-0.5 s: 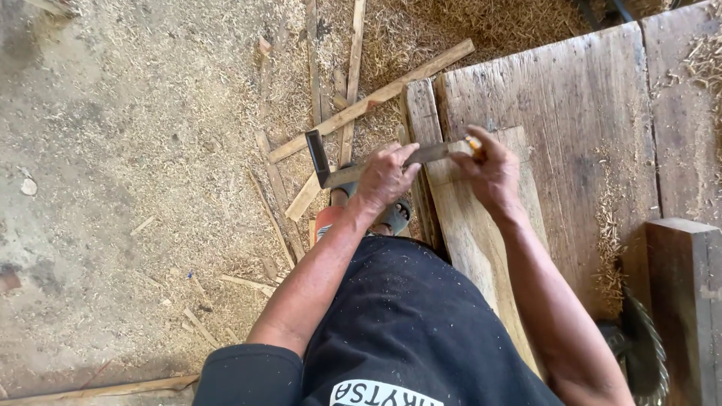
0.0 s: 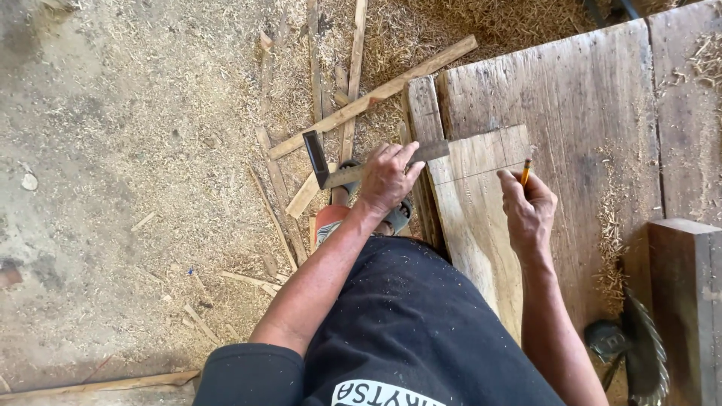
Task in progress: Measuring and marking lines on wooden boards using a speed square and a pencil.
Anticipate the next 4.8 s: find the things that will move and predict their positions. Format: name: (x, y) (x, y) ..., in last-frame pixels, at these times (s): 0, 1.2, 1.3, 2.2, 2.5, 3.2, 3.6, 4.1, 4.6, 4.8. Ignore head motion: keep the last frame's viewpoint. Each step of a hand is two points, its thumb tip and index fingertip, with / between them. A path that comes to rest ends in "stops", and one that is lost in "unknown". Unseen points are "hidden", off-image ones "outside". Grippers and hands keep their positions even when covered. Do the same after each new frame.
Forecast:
metal try square with black handle: (354, 174) (354, 173) (354, 173) (358, 189) (361, 191) (361, 178) (454, 185) (449, 199) stops
yellow-orange pencil: (525, 175) (474, 165) (473, 163) (492, 191) (479, 190) (517, 226) (476, 250) (455, 266) stops
left hand: (421, 165)/(413, 143) (421, 166)/(415, 144) (421, 166)/(416, 144) (426, 181)/(419, 160) (429, 185)/(421, 164) (409, 156)/(402, 152) (430, 119)/(424, 123) (438, 130)/(432, 135) (443, 126)/(432, 135) (443, 126)/(434, 135)
right hand: (505, 177)/(501, 175) (461, 156)/(460, 150) (459, 153)/(457, 148) (480, 176)/(477, 175) (466, 179)/(464, 176) (515, 195)/(499, 200) (456, 241)/(448, 245) (444, 239)/(458, 256) stops

